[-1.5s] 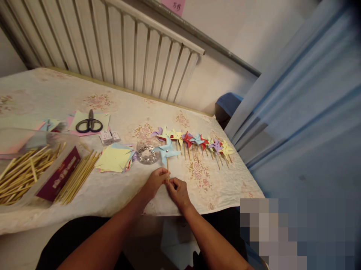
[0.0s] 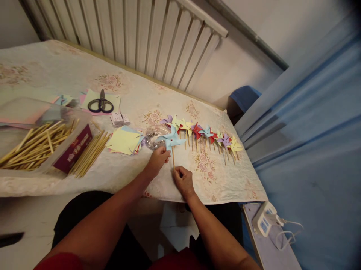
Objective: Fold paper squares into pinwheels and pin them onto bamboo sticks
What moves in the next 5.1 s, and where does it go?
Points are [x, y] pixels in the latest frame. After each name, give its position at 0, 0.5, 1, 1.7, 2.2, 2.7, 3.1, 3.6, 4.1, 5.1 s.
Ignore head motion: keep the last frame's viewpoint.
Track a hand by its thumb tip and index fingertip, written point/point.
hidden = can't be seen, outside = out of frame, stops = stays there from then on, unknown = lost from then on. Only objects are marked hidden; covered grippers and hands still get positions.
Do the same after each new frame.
light blue paper pinwheel on a bamboo stick: [172, 140] [171, 140] [172, 140] [172, 140] [169, 137] [168, 136] [171, 137] [198, 141] [229, 141] [224, 136]
left hand: [171, 151]/[168, 155] [172, 152]/[169, 155] [174, 152]/[170, 156] [171, 157]/[167, 161] [162, 166]/[161, 170] [162, 165]/[160, 167] [161, 164]/[159, 166] [161, 165]/[160, 167] stops
right hand: [175, 171]/[173, 175] [174, 171]/[173, 175] [174, 172]/[172, 175] [174, 171]/[172, 174] [170, 168]/[170, 169] [170, 168]/[170, 168] [172, 169]/[172, 170] [197, 168]/[195, 170] [221, 162]/[216, 162] [221, 158]/[216, 159]

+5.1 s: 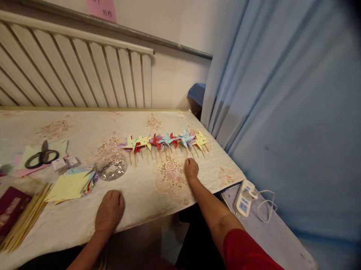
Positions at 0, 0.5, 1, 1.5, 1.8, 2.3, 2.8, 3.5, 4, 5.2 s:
right hand: [189, 160]/[186, 162] [186, 159]/[186, 161] [186, 158]/[186, 161] [186, 159]/[186, 160] [185, 159]/[186, 160] [186, 159]/[187, 160] [185, 158]/[187, 159] [185, 158]/[186, 159] [186, 162]/[185, 163] [181, 175]/[181, 176]

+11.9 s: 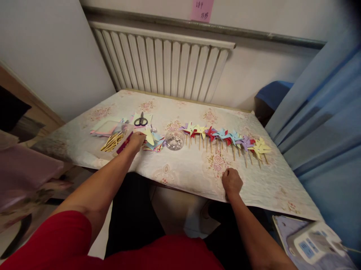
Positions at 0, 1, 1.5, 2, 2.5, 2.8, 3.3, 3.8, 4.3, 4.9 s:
pale yellow paper square with diagonal slits: [147, 133] [191, 166] [194, 162] stops
left hand: [146, 138]/[146, 136] [181, 167]/[182, 165] [178, 157]/[179, 154] [196, 159]/[195, 151] stops

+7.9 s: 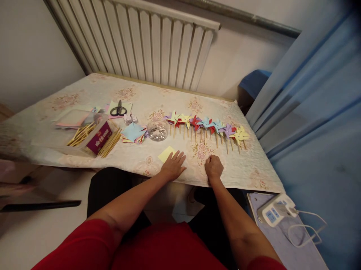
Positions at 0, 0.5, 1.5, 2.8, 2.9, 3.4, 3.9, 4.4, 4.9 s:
pale yellow paper square with diagonal slits: [168, 155] [168, 155] [168, 155] [165, 154] [164, 153] [160, 150] [159, 151] [156, 146] [158, 142]
right hand: [210, 158]/[210, 159] [210, 158]/[210, 159] [190, 165]/[187, 160] [170, 172]/[173, 160] [170, 172]/[172, 160] [171, 172]/[172, 160] [171, 172]/[172, 160] [172, 170]/[176, 158] [186, 151]/[182, 153]

